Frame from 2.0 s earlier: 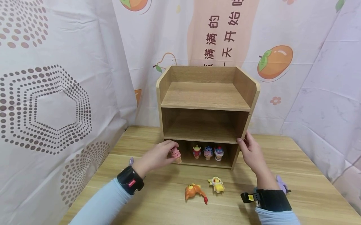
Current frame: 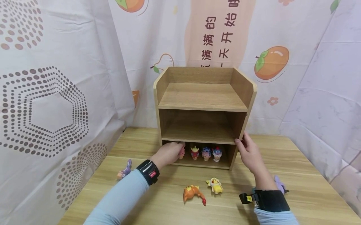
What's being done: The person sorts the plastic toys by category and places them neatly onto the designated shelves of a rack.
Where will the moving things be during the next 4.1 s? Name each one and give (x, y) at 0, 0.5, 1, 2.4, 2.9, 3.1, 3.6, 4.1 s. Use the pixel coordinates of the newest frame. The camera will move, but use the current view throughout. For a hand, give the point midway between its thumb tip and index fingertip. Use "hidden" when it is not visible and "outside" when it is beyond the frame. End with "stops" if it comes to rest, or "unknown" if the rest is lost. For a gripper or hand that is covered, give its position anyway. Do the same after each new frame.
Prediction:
left hand: (184, 153) (184, 154) (186, 155) (187, 151) (185, 152) (184, 155) (182, 158) (175, 158)

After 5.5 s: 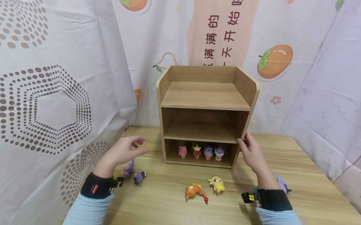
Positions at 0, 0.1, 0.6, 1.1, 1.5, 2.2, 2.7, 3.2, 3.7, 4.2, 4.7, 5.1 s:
purple rabbit figurine: (128, 170) (128, 170) (128, 170) (128, 170) (128, 170) (129, 171) (129, 171) (130, 171) (132, 168) (135, 161) (141, 156) (148, 153)
left hand: (148, 147) (146, 147) (139, 149) (135, 158) (132, 165) (131, 172) (132, 172) (133, 172) (134, 169) (137, 162) (144, 159) (150, 157)

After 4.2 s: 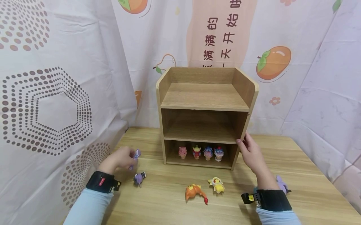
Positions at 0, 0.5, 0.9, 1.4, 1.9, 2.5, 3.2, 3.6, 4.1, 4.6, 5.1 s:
purple rabbit figurine: (134, 161) (141, 156) (147, 152) (155, 147) (164, 140) (180, 136) (194, 133) (198, 131) (202, 129) (210, 128) (216, 126)
left hand: (137, 163) (144, 159) (150, 157) (159, 151) (169, 143) (184, 140) (198, 135) (203, 132) (207, 131) (216, 129) (222, 126)

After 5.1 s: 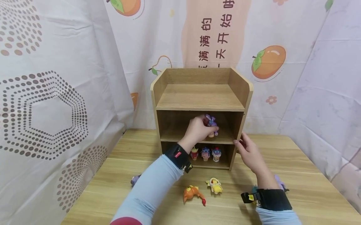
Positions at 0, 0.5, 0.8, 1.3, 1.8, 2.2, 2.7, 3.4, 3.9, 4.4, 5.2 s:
purple rabbit figurine: (212, 126) (215, 125) (218, 124) (220, 125) stops
left hand: (218, 126) (220, 125) (223, 124) (225, 124) (226, 127) (225, 127) (225, 128) (225, 128) (222, 125) (218, 126) (203, 135)

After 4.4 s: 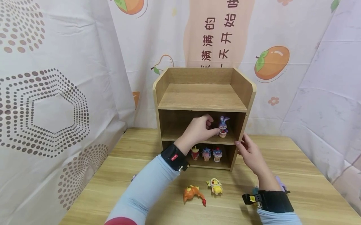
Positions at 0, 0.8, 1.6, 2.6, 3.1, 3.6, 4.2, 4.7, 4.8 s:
left hand: (220, 126) (205, 135) (178, 140) (153, 150) (152, 161) (151, 169) (143, 177) (139, 182) (140, 183)

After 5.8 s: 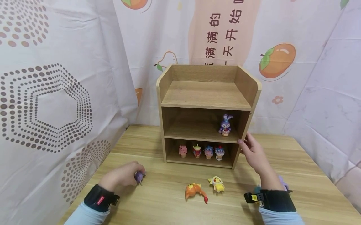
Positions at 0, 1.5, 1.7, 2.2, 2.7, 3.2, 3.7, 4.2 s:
small purple figurine with black hat: (139, 177) (142, 178) (142, 178) (142, 179) (147, 177) (151, 170) (157, 163) (165, 155)
left hand: (140, 182) (144, 182) (143, 182) (143, 184) (150, 181) (154, 174) (160, 166) (168, 158)

